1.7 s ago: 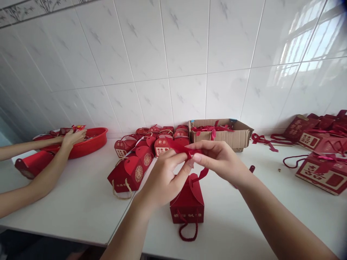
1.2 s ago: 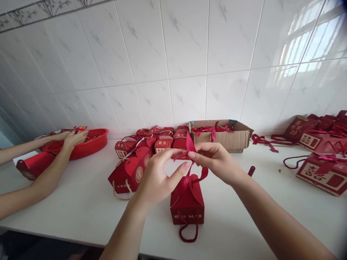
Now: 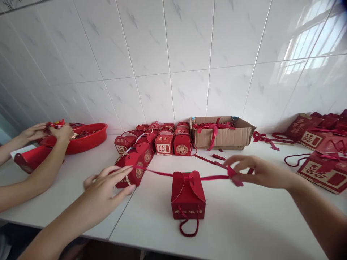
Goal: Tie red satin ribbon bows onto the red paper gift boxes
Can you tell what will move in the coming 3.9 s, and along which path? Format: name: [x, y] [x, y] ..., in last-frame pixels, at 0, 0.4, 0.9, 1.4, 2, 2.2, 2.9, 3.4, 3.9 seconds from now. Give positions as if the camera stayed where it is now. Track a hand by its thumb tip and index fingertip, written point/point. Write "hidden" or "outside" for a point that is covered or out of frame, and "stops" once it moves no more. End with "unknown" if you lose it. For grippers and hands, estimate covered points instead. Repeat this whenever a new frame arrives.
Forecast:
red gift box with red cord handles: [188, 196] [188, 196] [188, 196] [188, 198] [188, 205] [189, 209] [186, 200] [186, 203] [183, 202]
red satin ribbon: [188, 178] [188, 184] [187, 185] [187, 186] [186, 183] [187, 181] [186, 184] [185, 185] [182, 187]
left hand: [132, 184]/[134, 171] [155, 185]/[152, 185] [181, 185]/[174, 178] [163, 188]/[164, 193] [178, 190]/[189, 185] [181, 192]/[193, 182] [171, 178]/[172, 183] [180, 179]/[171, 186] [178, 177]/[169, 182]
right hand: [234, 179]/[233, 184] [219, 180]/[215, 174] [197, 183]/[204, 189] [209, 186]/[222, 193] [187, 188]/[192, 193] [191, 190]/[192, 192] [205, 190]/[208, 191] [204, 194]/[207, 195] [203, 194]/[204, 193]

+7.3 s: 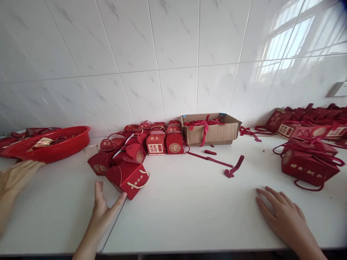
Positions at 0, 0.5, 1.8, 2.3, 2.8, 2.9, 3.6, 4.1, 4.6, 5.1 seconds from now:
red gift box with gold cord handles: [128, 178] [133, 181] [178, 164] [183, 173] [181, 171] [181, 171] [181, 171] [181, 172] [180, 173] [185, 169]
red satin ribbon: hidden hidden [208, 123] [208, 121] [245, 120] [226, 137] [207, 165] [205, 165] [200, 166] [183, 142]
left hand: [125, 188]/[96, 180] [139, 190]/[118, 171] [166, 176]/[167, 143] [189, 175]/[184, 157] [186, 169]/[181, 162] [182, 167]/[179, 160] [182, 162]/[177, 163] [181, 158]/[177, 161] [179, 158]/[178, 161] [168, 131]/[169, 138]
right hand: [259, 199]/[257, 190] [259, 197]/[256, 188] [209, 132]/[209, 126] [211, 120]/[211, 120] [267, 100]/[264, 100] [236, 115]/[236, 115] [192, 156]/[198, 159] [190, 157]/[193, 160] [187, 156]/[184, 155] [195, 163]/[186, 150]

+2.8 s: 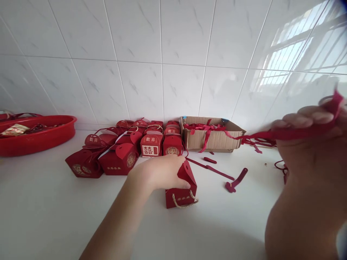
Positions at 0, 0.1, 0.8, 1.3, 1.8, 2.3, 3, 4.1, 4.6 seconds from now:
red satin ribbon: [277, 134] [250, 154] [214, 181] [211, 181] [205, 182] [190, 152] [210, 161] [181, 165] [180, 163]
left hand: [189, 185]/[182, 173] [185, 182]/[180, 171] [183, 175]/[177, 175] [183, 169]/[177, 172] [181, 169]/[179, 173] [171, 137]/[172, 145] [181, 170]/[176, 165] [168, 168]/[171, 165] [169, 168]/[170, 167]
right hand: [315, 112]/[316, 112] [268, 127]/[268, 128] [195, 168]/[202, 172] [193, 168]/[196, 172] [190, 167]/[185, 165] [199, 177]/[188, 159] [220, 133]/[219, 148] [178, 163]/[190, 169] [176, 163]/[188, 168]

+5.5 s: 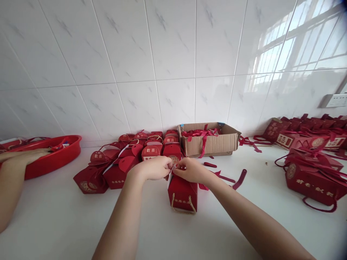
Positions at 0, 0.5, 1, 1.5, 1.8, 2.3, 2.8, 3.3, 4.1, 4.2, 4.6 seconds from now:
red gift box with gold cord handles: [183, 191] [185, 189] [185, 189] [185, 189] [185, 189] [185, 189] [185, 189] [185, 195] [179, 219] stops
red satin ribbon: [177, 169] [181, 172] [187, 170] [184, 169] [185, 169] [184, 168] [185, 168] [183, 172] [182, 148] stops
left hand: [167, 172]/[169, 174] [145, 136]/[145, 138] [160, 163]/[161, 155] [165, 172]/[164, 172] [161, 167]/[153, 168] [155, 161]/[155, 162] [160, 142]/[156, 130] [163, 141]/[151, 119] [181, 150]/[178, 147] [182, 150]/[178, 146] [183, 149]/[174, 135]
right hand: [175, 171]/[182, 176] [201, 179]/[209, 183] [200, 183]/[196, 172] [200, 169]/[200, 171] [202, 165]/[199, 161] [205, 158]/[195, 156] [199, 144]/[203, 154] [201, 135]/[200, 143] [189, 148]/[183, 151] [188, 149]/[183, 153] [188, 147]/[187, 156]

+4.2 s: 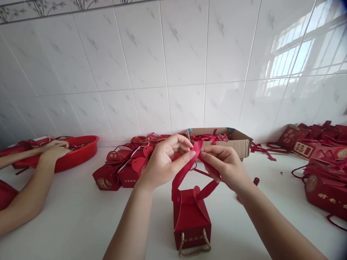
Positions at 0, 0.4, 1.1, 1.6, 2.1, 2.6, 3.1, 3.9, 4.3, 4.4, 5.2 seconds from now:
red gift box with gold cord handles: [192, 220] [192, 220] [192, 220] [192, 220] [192, 220] [192, 220] [192, 220] [198, 221] [202, 214] [202, 214] [195, 210]
red satin ribbon: [195, 152] [196, 150] [190, 166] [189, 161] [188, 190] [191, 198] [188, 202] [191, 186] [193, 185] [192, 185] [192, 193]
left hand: [196, 153]/[192, 149] [196, 152]/[188, 138] [190, 154]/[191, 148] [190, 151]/[193, 145] [141, 173]/[144, 166] [169, 198]/[165, 192] [172, 200]/[166, 211] [184, 191]/[193, 191] [190, 191]/[196, 195] [190, 190]/[195, 196] [177, 191]/[174, 197]
right hand: [201, 152]/[195, 156] [201, 150]/[199, 159] [203, 163]/[199, 172] [198, 161]/[191, 162] [238, 181]/[243, 191] [223, 177]/[219, 177] [206, 198]/[213, 198] [191, 190]/[200, 197] [197, 193]/[206, 195] [197, 194]/[205, 196] [209, 195]/[210, 195]

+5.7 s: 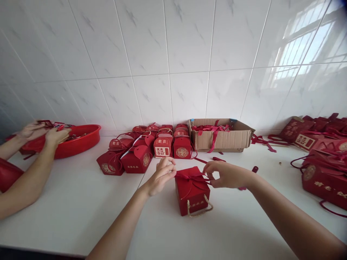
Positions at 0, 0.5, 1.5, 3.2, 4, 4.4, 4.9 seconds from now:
red gift box with red cord handles: [326, 183] [326, 183] [326, 183] [334, 174] [343, 163] stops
red satin ribbon: [330, 162] [330, 162] [330, 162] [341, 159] outside outside hidden
red gift box with gold cord handles: [192, 192] [189, 191] [190, 191] [285, 150] [275, 151] [279, 154] [279, 154]
red satin ribbon: [191, 178] [189, 175] [184, 174] [289, 141] [281, 140] [281, 143] [281, 143]
left hand: [176, 170]/[174, 179] [176, 173]/[176, 171] [169, 168]/[169, 167] [182, 173]/[181, 169] [182, 172]/[180, 168] [175, 168]/[172, 162] [147, 155]/[129, 147]
right hand: [213, 183]/[214, 185] [200, 165]/[199, 168] [193, 205]/[181, 171] [311, 172]/[333, 167] [263, 156]/[274, 142] [243, 164]/[243, 155] [243, 163]/[245, 157]

